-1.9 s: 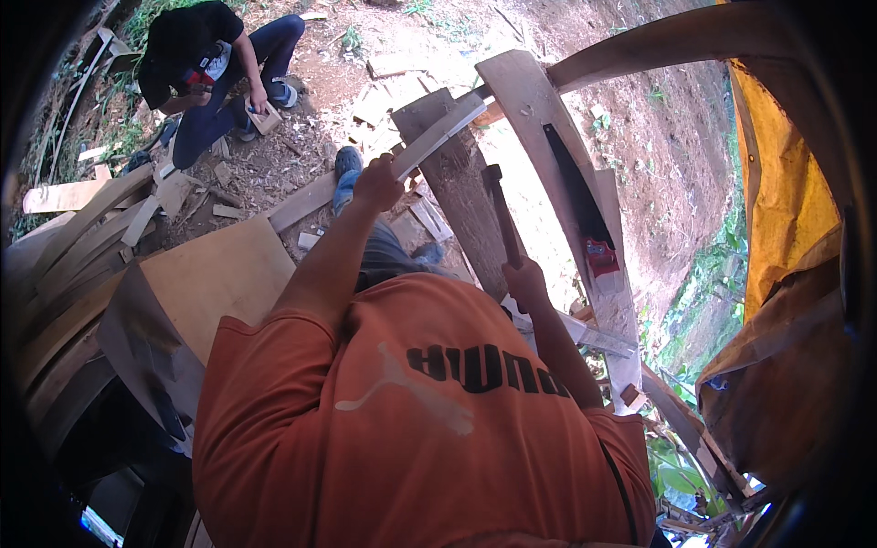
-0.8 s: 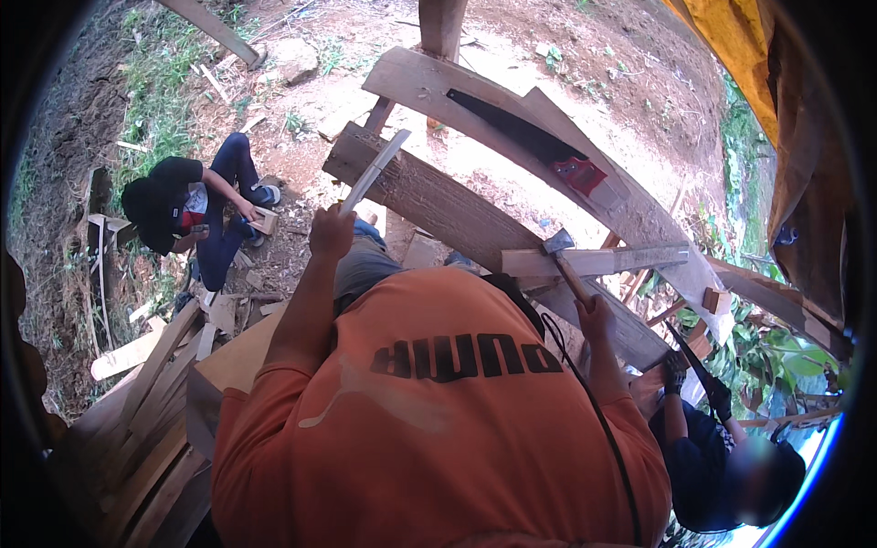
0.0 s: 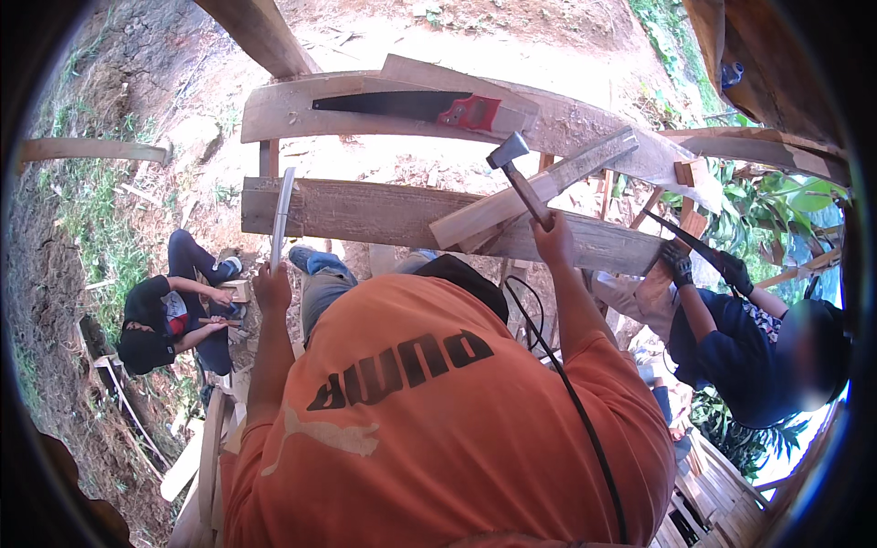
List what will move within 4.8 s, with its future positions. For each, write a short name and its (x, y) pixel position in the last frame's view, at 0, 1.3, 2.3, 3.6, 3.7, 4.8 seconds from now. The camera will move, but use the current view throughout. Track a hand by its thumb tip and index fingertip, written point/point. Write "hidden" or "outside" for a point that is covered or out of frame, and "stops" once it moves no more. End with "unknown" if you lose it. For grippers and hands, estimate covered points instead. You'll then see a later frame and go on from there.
narrow pale wooden strip: (278, 240) (282, 223) (273, 204) (286, 201) stops
wooden-handled hatchet: (525, 189) (537, 158) stops
red-handled hand saw: (408, 107) (408, 107) (397, 114) (272, 189) (273, 188) (292, 185)
left hand: (283, 264)/(268, 263) (286, 253)/(269, 250) (266, 204)/(252, 202) (288, 192)/(274, 195) stops
right hand: (532, 220)/(548, 212) (396, 157)/(398, 141) (446, 155)/(439, 138) (296, 209)/(294, 197) (297, 207)/(295, 195) (303, 194)/(302, 187)

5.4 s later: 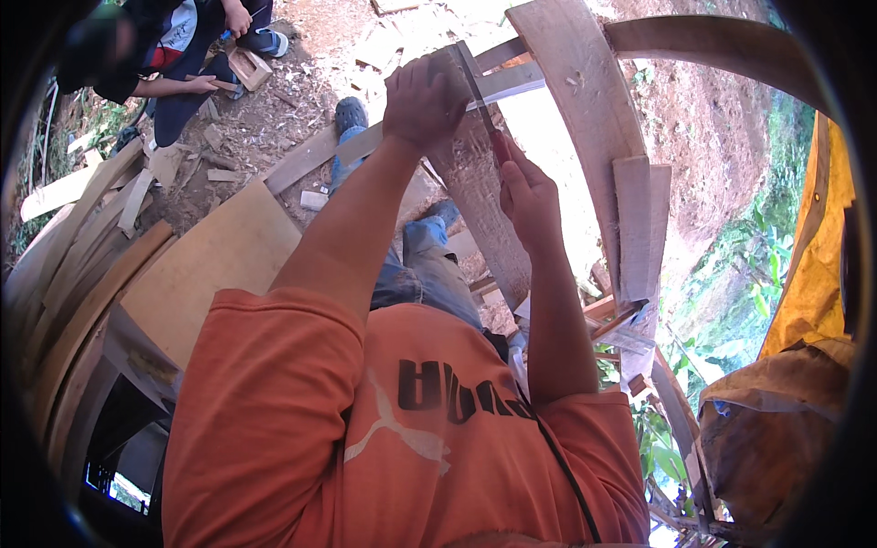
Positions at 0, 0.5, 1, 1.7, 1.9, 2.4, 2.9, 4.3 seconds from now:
narrow pale wooden strip: (441, 107) (438, 107) (439, 105) (443, 103) (440, 102) (438, 103) (441, 102) (442, 127)
red-handled hand saw: (482, 110) (496, 140) (497, 142) (482, 106) (482, 110) (484, 115) (484, 122) (499, 161)
left hand: (464, 103)/(440, 85) (463, 104)/(439, 85) (462, 104)/(440, 86) (462, 103)/(441, 85) (462, 104)/(441, 86) (461, 104)/(440, 86) (458, 104)/(437, 87) (440, 134)/(446, 118)
right hand: (503, 162)/(500, 140) (522, 206)/(515, 184) (527, 212)/(520, 190) (508, 168)/(501, 146) (508, 180)/(501, 157) (506, 177)/(502, 158) (507, 189)/(504, 167) (512, 270)/(530, 224)

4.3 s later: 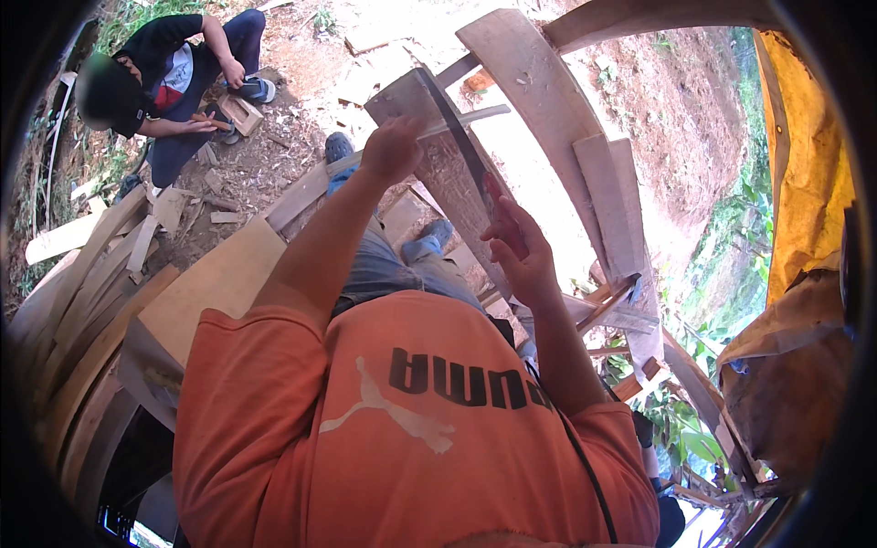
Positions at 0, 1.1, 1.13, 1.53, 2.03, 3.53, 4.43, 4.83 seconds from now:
narrow pale wooden strip: (419, 136) (439, 132) (438, 132) (421, 96) (410, 91) (414, 99) stops
red-handled hand saw: (466, 148) (487, 142) (486, 142) (469, 110) (467, 108) (474, 100) (470, 95) (475, 101)
left hand: (418, 142)/(421, 127) (454, 133)/(449, 121) (454, 132)/(449, 119) (434, 98)/(428, 83) (437, 96)/(417, 73) (437, 96)/(406, 87) (438, 104)/(405, 82) (436, 98)/(404, 75)
right hand: (493, 239)/(502, 197) (507, 222)/(503, 211) (507, 221)/(504, 210) (490, 185)/(486, 169) (494, 175)/(487, 162) (519, 172)/(508, 159) stops

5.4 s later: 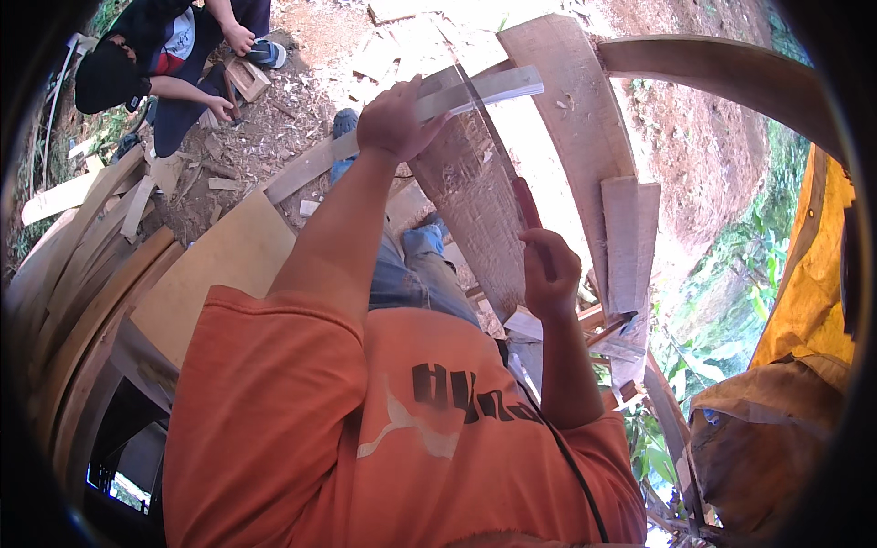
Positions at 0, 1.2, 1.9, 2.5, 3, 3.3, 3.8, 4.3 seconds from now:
narrow pale wooden strip: (432, 105) (434, 128) (446, 196) (464, 184) (449, 154) (451, 172) (518, 262) (517, 292)
red-handled hand saw: (497, 144) (498, 172) (513, 302) (534, 355) (540, 378) (558, 413) (578, 379) (565, 386)
left hand: (444, 117)/(418, 82) (441, 145)/(419, 123) (448, 219)/(432, 190) (463, 220)/(430, 192) (440, 196)/(399, 167) (444, 219)/(404, 184) (481, 284)/(462, 244) (483, 320)/(469, 294)
right hand: (529, 250)/(520, 237) (542, 273)/(532, 267) (548, 373)/(543, 361) (538, 406)/(535, 405) (537, 432)/(535, 433) (558, 448)/(554, 452) (543, 418)/(543, 420) (533, 428)/(529, 432)

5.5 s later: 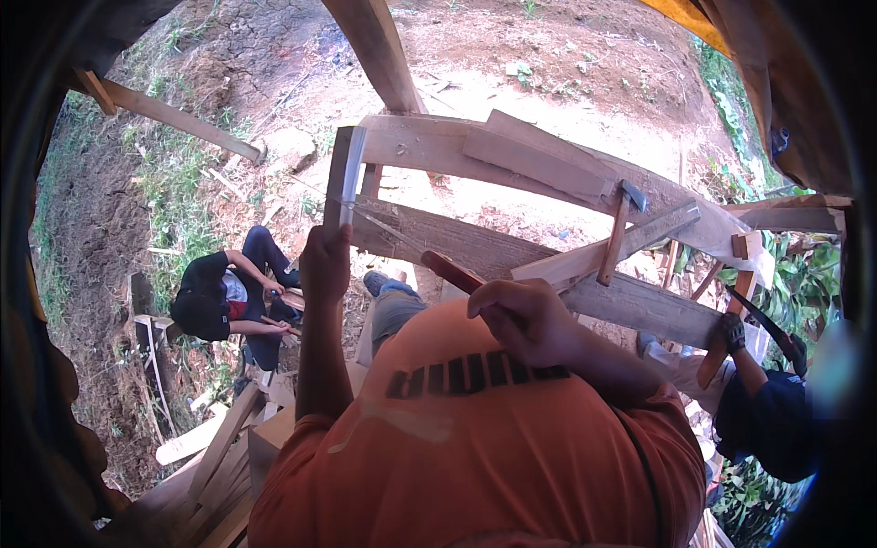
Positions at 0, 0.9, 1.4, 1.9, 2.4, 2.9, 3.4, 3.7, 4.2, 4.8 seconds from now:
narrow pale wooden strip: (337, 212) (351, 217) (383, 226) (341, 228) (287, 227) (347, 237) (375, 240) (301, 233) (299, 255) (307, 273)
red-handled hand saw: (397, 237) (373, 228) (351, 214) (354, 239) (353, 259) (344, 234) (346, 224) (343, 250) (375, 225) (430, 180)
left hand: (357, 235)/(340, 238) (354, 242)/(334, 241) (380, 259)/(356, 255) (352, 246)/(331, 249) (298, 238)/(287, 249) (348, 252)/(326, 252) (383, 264)/(356, 259) (321, 247)/(300, 253) (294, 255)/(308, 272) (290, 280)/(322, 296)
right hand: (483, 308)/(472, 311) (459, 302)/(448, 304) (438, 291)/(427, 295) (446, 319)/(437, 322) (453, 317)/(442, 323) (432, 296)/(424, 298) (448, 314)/(435, 318) (463, 336)/(455, 338) (509, 321)/(493, 321) (494, 271)/(483, 262)

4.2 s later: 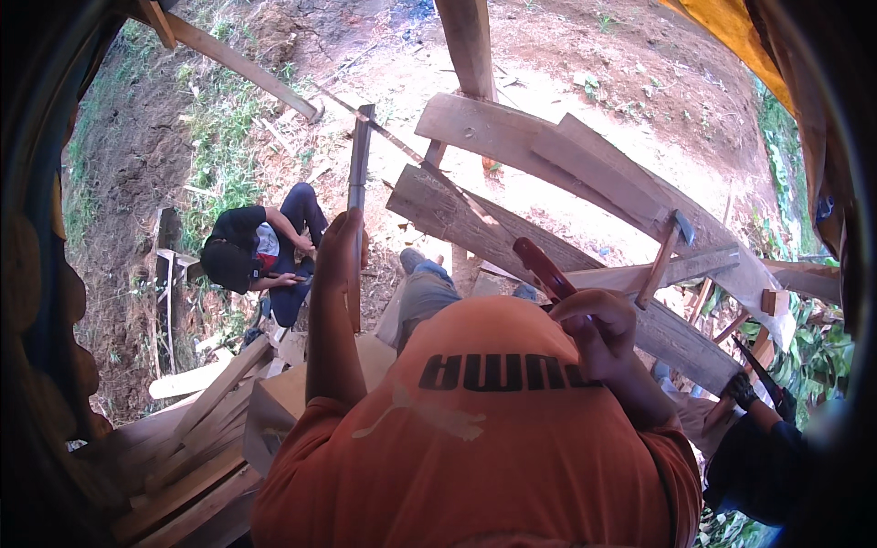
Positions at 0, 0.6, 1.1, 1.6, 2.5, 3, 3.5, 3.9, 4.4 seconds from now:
narrow pale wooden strip: (356, 212) (367, 230) (431, 237) (428, 231) (429, 232) (440, 238) (459, 257) (455, 246) (456, 186)
red-handled hand saw: (459, 195) (516, 165) (575, 134) (497, 206) (459, 227) (467, 222) (487, 236) (505, 224) (502, 206)
left hand: (351, 212)/(361, 231) (346, 234)/(378, 257) (436, 258)/(411, 243) (439, 241)/(417, 228) (437, 239)/(423, 235) (456, 255)/(439, 245) (464, 272)/(445, 255) (456, 260)/(444, 251) (464, 192)/(452, 187)
right hand: (571, 318)/(557, 315) (559, 267)/(553, 256) (595, 240)/(590, 233) (575, 311)/(562, 287) (541, 307)/(521, 287) (547, 304)/(530, 285) (547, 295)/(534, 284) (558, 287)/(545, 276) (566, 268)/(551, 254)

